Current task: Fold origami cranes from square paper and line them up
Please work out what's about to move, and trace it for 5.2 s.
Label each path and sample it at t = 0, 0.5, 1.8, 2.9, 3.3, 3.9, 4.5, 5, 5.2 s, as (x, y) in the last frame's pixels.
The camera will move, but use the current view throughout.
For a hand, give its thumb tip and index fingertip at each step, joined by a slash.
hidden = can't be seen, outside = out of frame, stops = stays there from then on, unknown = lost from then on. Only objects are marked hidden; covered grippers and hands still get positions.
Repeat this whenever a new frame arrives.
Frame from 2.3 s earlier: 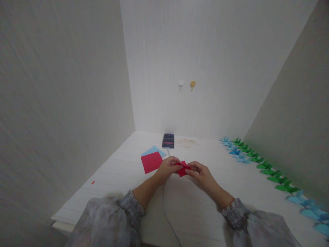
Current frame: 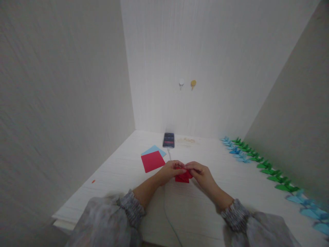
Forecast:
partly folded red origami paper: (184, 175) (183, 174) (185, 173) (185, 178) (183, 168) (183, 168) (185, 169) (180, 162) (178, 162)
left hand: (187, 171)/(186, 168) (186, 171)/(184, 167) (186, 171)/(186, 169) (187, 175)/(187, 171) (184, 165)/(179, 163) (182, 166)/(181, 165) (185, 166)/(183, 166) (181, 159)/(182, 159) (180, 157)/(181, 160)
right hand: (190, 170)/(185, 169) (188, 166)/(187, 168) (194, 161)/(188, 165) (186, 168)/(185, 171) (188, 165)/(186, 166) (187, 166)/(186, 168) (187, 165)/(188, 167) (185, 167)/(181, 161) (183, 169)/(179, 161)

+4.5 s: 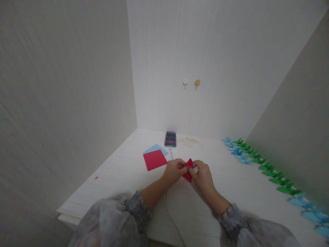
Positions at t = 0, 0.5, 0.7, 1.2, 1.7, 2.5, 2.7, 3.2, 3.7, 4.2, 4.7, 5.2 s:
partly folded red origami paper: (189, 170) (184, 164) (182, 164) (186, 166) (189, 177) (188, 179) (188, 178) (187, 178) (188, 179) (188, 178) (185, 170) (186, 171)
left hand: (189, 168)/(187, 167) (185, 161)/(185, 161) (184, 159)/(185, 162) (190, 165)/(190, 163) (194, 175)/(192, 176) (193, 178)/(190, 178) (192, 179)/(190, 179) (190, 178)/(189, 178) (190, 179)/(190, 180) (191, 178)/(190, 179) (190, 168)/(185, 166) (190, 168)/(185, 166)
right hand: (190, 167)/(191, 168) (188, 169)/(184, 163) (187, 170)/(183, 163) (192, 166)/(189, 167) (192, 165)/(189, 168) (192, 164)/(190, 168) (192, 165)/(191, 169) (192, 165)/(190, 166) (192, 165)/(192, 170) (194, 164)/(194, 171) (187, 170)/(187, 167) (185, 174)/(185, 168)

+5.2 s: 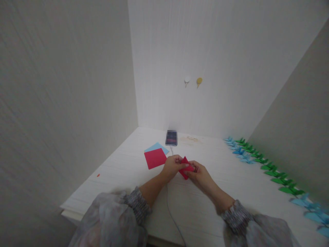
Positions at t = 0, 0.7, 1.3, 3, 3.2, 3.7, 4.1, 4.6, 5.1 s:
partly folded red origami paper: (186, 168) (186, 168) (188, 168) (189, 173) (188, 177) (187, 175) (189, 172) (188, 170) (189, 169)
left hand: (190, 166)/(185, 163) (190, 165)/(187, 162) (189, 165)/(186, 161) (192, 178)/(186, 163) (191, 180)/(185, 164) (190, 176)/(184, 163) (191, 173)/(187, 163) (189, 164)/(187, 165) unknown
right hand: (185, 171)/(185, 165) (188, 167)/(190, 164) (192, 165)/(193, 164) (193, 161)/(190, 166) (197, 158)/(193, 161) (188, 167)/(188, 169) (191, 164)/(191, 168) stops

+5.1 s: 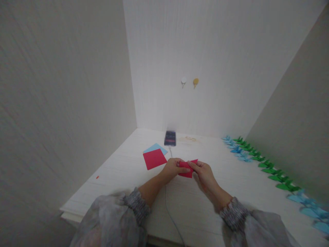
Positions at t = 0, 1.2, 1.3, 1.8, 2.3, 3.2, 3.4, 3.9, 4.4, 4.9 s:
partly folded red origami paper: (188, 169) (193, 167) (193, 167) (193, 167) (193, 163) (188, 163) (188, 163) (189, 160) stops
right hand: (190, 162)/(189, 166) (195, 162)/(191, 163) (195, 162)/(192, 163) (196, 161)/(194, 163) (196, 165)/(195, 163) (191, 172)/(188, 171) (192, 171)/(189, 169) (194, 164)/(191, 166) stops

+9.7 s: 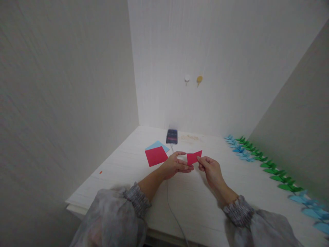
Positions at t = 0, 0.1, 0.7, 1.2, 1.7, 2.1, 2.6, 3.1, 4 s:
partly folded red origami paper: (193, 158) (193, 158) (191, 158) (186, 161) (186, 162) (184, 160) (186, 167) (183, 160) (187, 158)
left hand: (189, 169)/(186, 155) (189, 169)/(186, 154) (190, 166)/(186, 154) (189, 166)/(185, 155) (189, 167)/(183, 155) (189, 164)/(183, 155) (190, 166)/(187, 168) (185, 158)/(184, 156) (187, 159)/(185, 156)
right hand: (198, 156)/(200, 165) (198, 157)/(201, 165) (196, 157)/(199, 166) (190, 161)/(192, 168) (189, 162)/(193, 171) (189, 160)/(191, 166) (189, 166)/(191, 168) (187, 169)/(184, 164) (191, 161)/(191, 163)

